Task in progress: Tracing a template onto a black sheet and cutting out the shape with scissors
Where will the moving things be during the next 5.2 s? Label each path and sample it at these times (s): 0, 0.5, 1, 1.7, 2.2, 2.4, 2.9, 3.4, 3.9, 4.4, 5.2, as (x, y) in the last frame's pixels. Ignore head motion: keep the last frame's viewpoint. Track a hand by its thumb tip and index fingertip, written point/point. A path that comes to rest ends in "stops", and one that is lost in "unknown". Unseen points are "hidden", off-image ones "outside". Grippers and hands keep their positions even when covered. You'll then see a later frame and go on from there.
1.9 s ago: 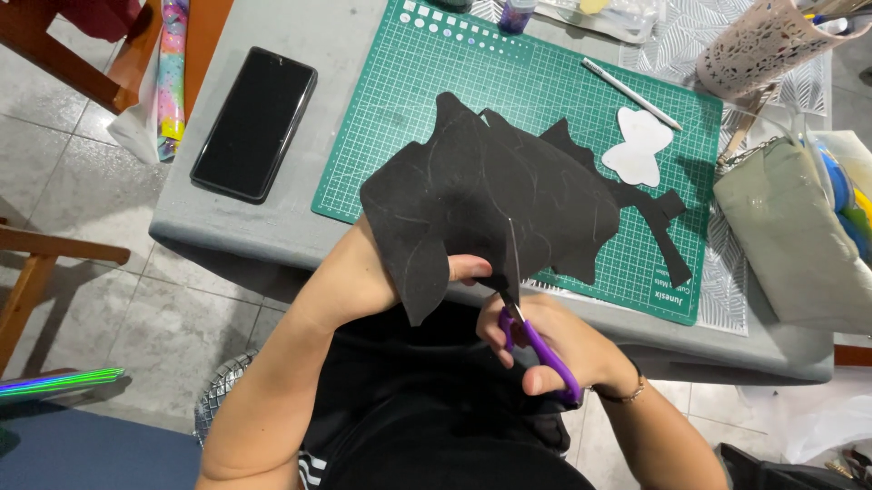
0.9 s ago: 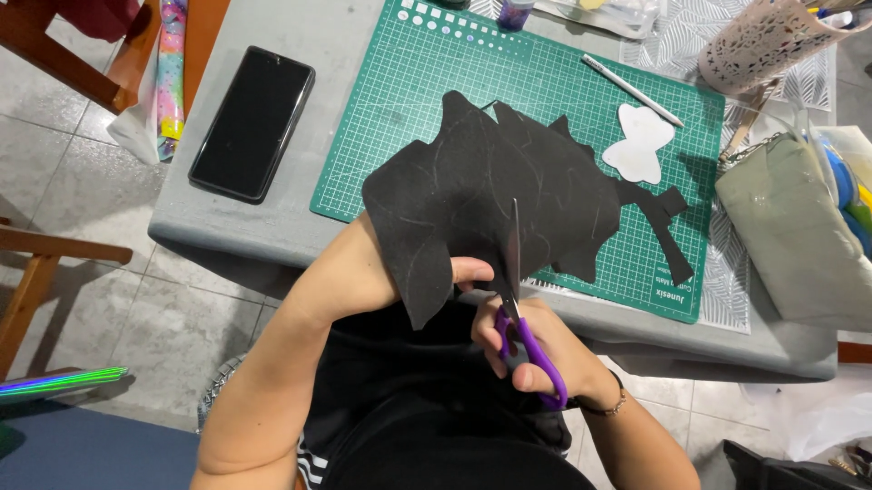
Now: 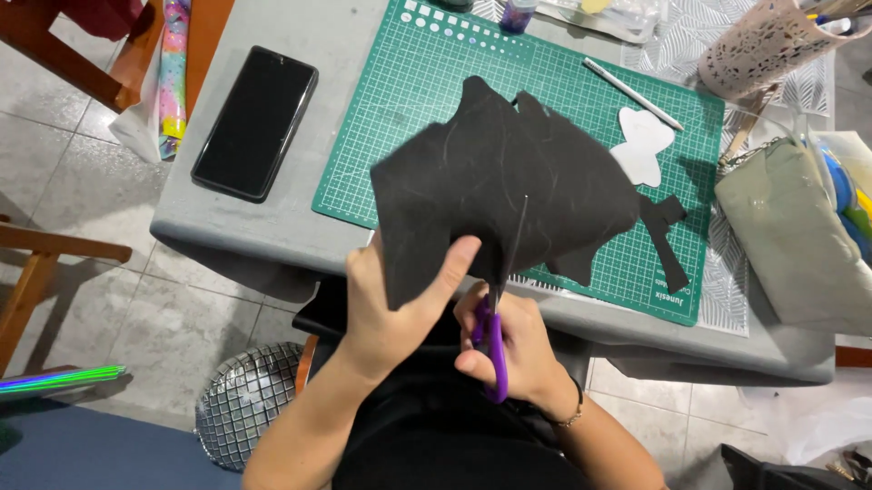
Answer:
purple-handled scissors: (495, 302) (496, 296) (500, 296) (507, 293) (508, 290) (510, 290) (506, 296) (507, 297) (515, 295) (524, 299) (531, 291)
large black sheet: (499, 191) (499, 194) (498, 193) (496, 202) (497, 203) (497, 204) (496, 212) (492, 207) (500, 203) (516, 202) (537, 196)
left hand: (469, 244)/(437, 246) (470, 239)/(435, 224) (467, 243)/(416, 239) (470, 249)/(438, 202) (476, 258)/(439, 183) (475, 261)/(445, 198) (373, 372)/(423, 176) (442, 252)/(398, 214) (457, 249)/(399, 211) (464, 254)/(428, 201) (481, 257)/(440, 178)
right hand: (458, 365)/(472, 336) (482, 372)/(471, 335) (488, 373)/(489, 347) (505, 373)/(498, 344) (521, 369)/(508, 342) (520, 371)/(515, 342) (496, 372)/(512, 340) (521, 379)/(512, 345) (535, 379)/(523, 343) (544, 385)/(539, 346) (554, 378)/(536, 334)

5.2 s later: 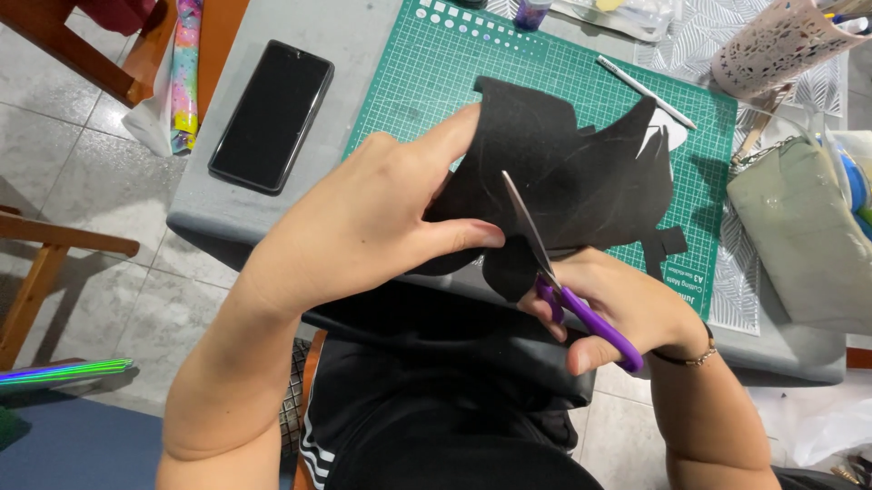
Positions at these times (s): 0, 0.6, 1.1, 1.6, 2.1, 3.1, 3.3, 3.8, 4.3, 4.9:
purple-handled scissors: (552, 279) (552, 276) (544, 274) (531, 281) (500, 294) (488, 334) (486, 341) (512, 346) (519, 351) (523, 349)
large black sheet: (561, 184) (567, 178) (569, 178) (534, 181) (532, 204) (536, 218) (540, 215) (557, 218) (561, 217) (565, 212)
left hand: (503, 244)/(465, 166) (503, 242)/(478, 150) (504, 248)/(495, 114) (497, 244)/(487, 136) (473, 233)/(418, 196) (462, 297)/(440, 283) (466, 286)/(459, 266) (499, 289)/(486, 289) (510, 296)/(471, 311) (511, 296)/(493, 296)
right hand: (577, 363)/(554, 323) (566, 357)/(560, 323) (530, 335)/(540, 321) (494, 325)/(515, 320) (472, 337)/(491, 330) (466, 368)/(457, 348) (469, 381)/(475, 377) (489, 386)/(487, 374) (499, 396)/(493, 381) (487, 376)/(496, 376)

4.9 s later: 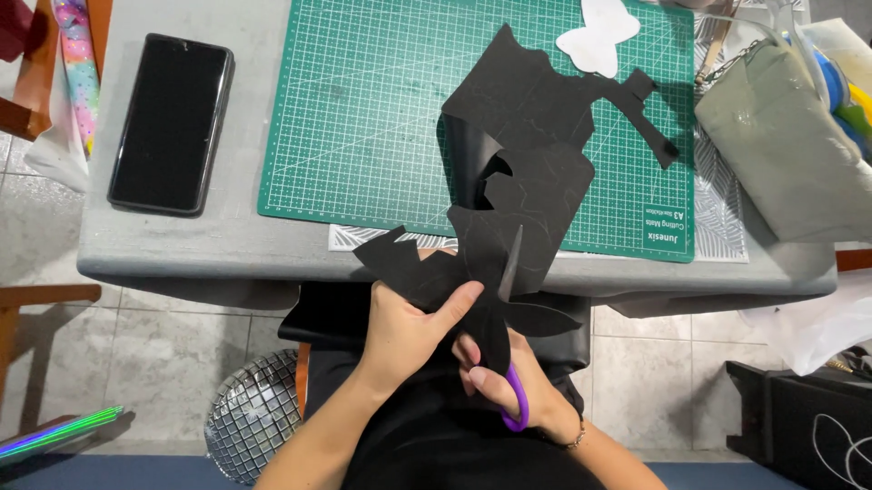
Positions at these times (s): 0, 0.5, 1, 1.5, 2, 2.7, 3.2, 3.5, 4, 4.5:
purple-handled scissors: (501, 333) (502, 335) (506, 333) (505, 330) (501, 328) (498, 324) (496, 319) (497, 321) (492, 317) (487, 319)
left hand: (476, 283)/(456, 286) (479, 287)/(465, 287) (486, 288)/(475, 279) (481, 298)/(464, 267) (468, 291)/(466, 272) (464, 282)/(455, 268) (465, 287)/(455, 269) (460, 289)/(447, 290) (455, 280)/(442, 294) (435, 267)/(427, 279)
right hand: (466, 372)/(478, 367) (479, 375)/(473, 362) (486, 367)/(479, 370) (496, 370)/(471, 387) (480, 368)/(482, 398) (483, 373)/(484, 395) (491, 374)/(486, 382) (492, 374)/(506, 379) (497, 378)/(492, 366) (496, 379)/(490, 375)

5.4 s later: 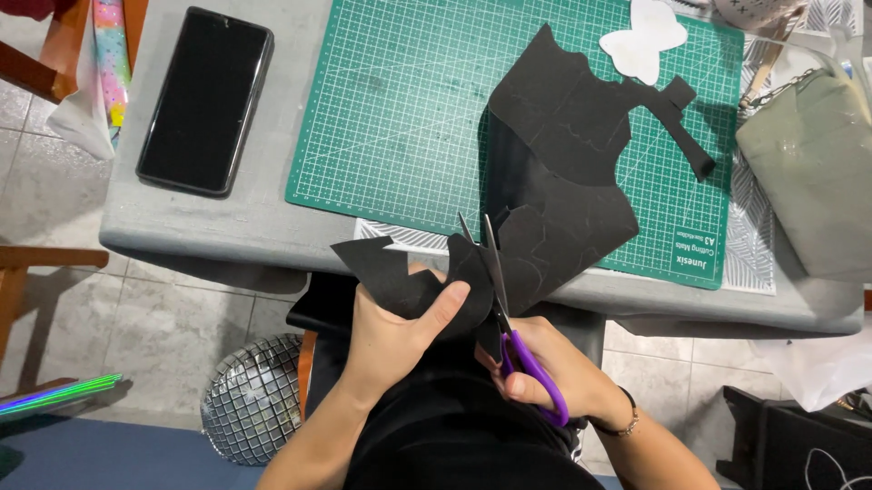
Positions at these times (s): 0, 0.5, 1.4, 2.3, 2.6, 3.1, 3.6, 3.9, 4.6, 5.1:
purple-handled scissors: (503, 318) (498, 323) (504, 319) (500, 316) (491, 312) (476, 262) (515, 175) (579, 181) (522, 299) (525, 293)
large black sheet: (559, 174) (555, 173) (554, 172) (556, 172) (554, 171) (565, 97) stops
black butterfly-shaped cutout: hidden hidden hidden hidden hidden (397, 254) (401, 257) (414, 211) (420, 220) (428, 217)
left hand: (462, 285)/(445, 299) (463, 275)/(457, 263) (470, 276)/(464, 283) (472, 282)/(456, 285) (466, 273)/(450, 277) (443, 247)/(420, 238) (418, 255)/(409, 201) (497, 255)/(486, 284) (494, 227)/(496, 240) (499, 229)/(490, 258)
right hand: (509, 381)/(501, 373) (494, 390)/(510, 370) (512, 390)/(510, 363) (497, 385)/(506, 361) (474, 369)/(490, 356) (446, 312)/(465, 311) (459, 234)/(467, 230) (501, 225)/(502, 222) (497, 365)/(490, 328) (500, 360)/(499, 330)

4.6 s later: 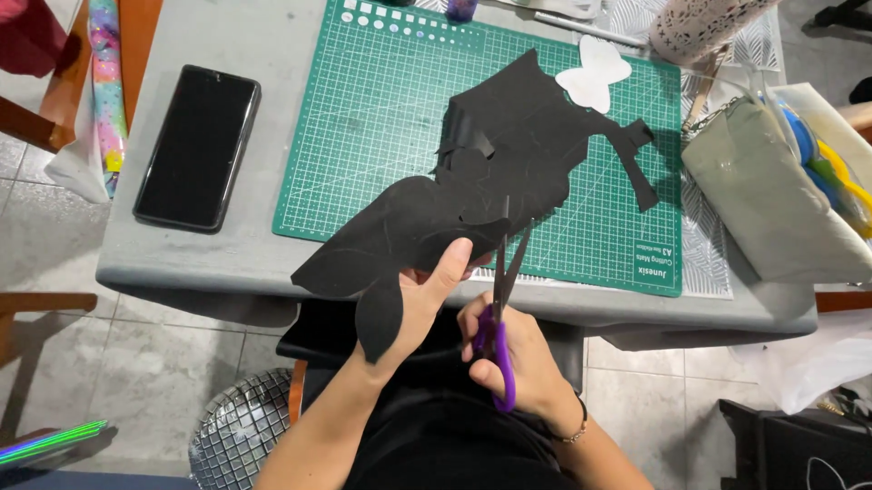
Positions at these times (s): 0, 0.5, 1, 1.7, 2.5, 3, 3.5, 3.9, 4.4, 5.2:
purple-handled scissors: (497, 310) (500, 304) (510, 307) (516, 322) (522, 323) (523, 321) (522, 322) (528, 321) (524, 323) (532, 321)
black butterfly-shaped cutout: (402, 242) (408, 240) (415, 238) (442, 187) (452, 190) (459, 195) (458, 196) (467, 203) (466, 198) (483, 212)
left hand: (468, 246)/(472, 258) (472, 247)/(467, 274) (486, 257)/(472, 288) (474, 250)/(457, 265) (486, 262)/(460, 282) (496, 270)/(474, 281) (496, 268)/(476, 279) (503, 276)/(482, 287) (500, 260)/(479, 281) (509, 280)/(478, 314)
right hand: (476, 370)/(471, 341) (477, 364)/(480, 342) (477, 356)/(491, 347) (522, 400)/(512, 368) (530, 401)/(521, 367) (519, 399)/(509, 360) (511, 392)/(504, 370) (521, 397)/(500, 363) (514, 395)/(508, 366) (534, 398)/(523, 365)

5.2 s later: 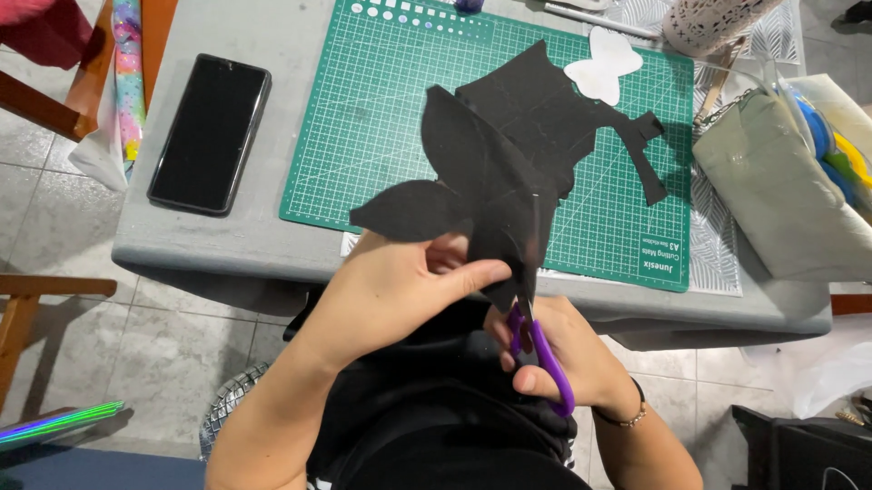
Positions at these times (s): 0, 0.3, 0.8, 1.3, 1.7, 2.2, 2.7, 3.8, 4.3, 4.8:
purple-handled scissors: (526, 308) (527, 309) (528, 313) (527, 310) (527, 309) (530, 314) (532, 319) (667, 237) (524, 320) (537, 345)
black butterfly-shaped cutout: (480, 199) (479, 202) (487, 218) (486, 227) (487, 234) (487, 237) (487, 237) (505, 260) (489, 241) (504, 250)
left hand: (503, 266)/(473, 300) (502, 268)/(449, 303) (494, 269)/(477, 227) (495, 278)/(463, 248) (496, 290)/(507, 214) (492, 294)/(508, 180) (493, 289)/(484, 224) (464, 255)/(464, 229) (506, 259)/(503, 220) (509, 261)/(512, 206)
right hand: (523, 381)/(518, 353) (524, 381)/(527, 354) (524, 390)/(524, 360) (520, 388)/(530, 357) (536, 394)/(531, 351) (526, 393)/(543, 355) (523, 403)/(540, 353) (568, 257)/(577, 251) (472, 302)/(498, 281) (505, 382)/(515, 373)

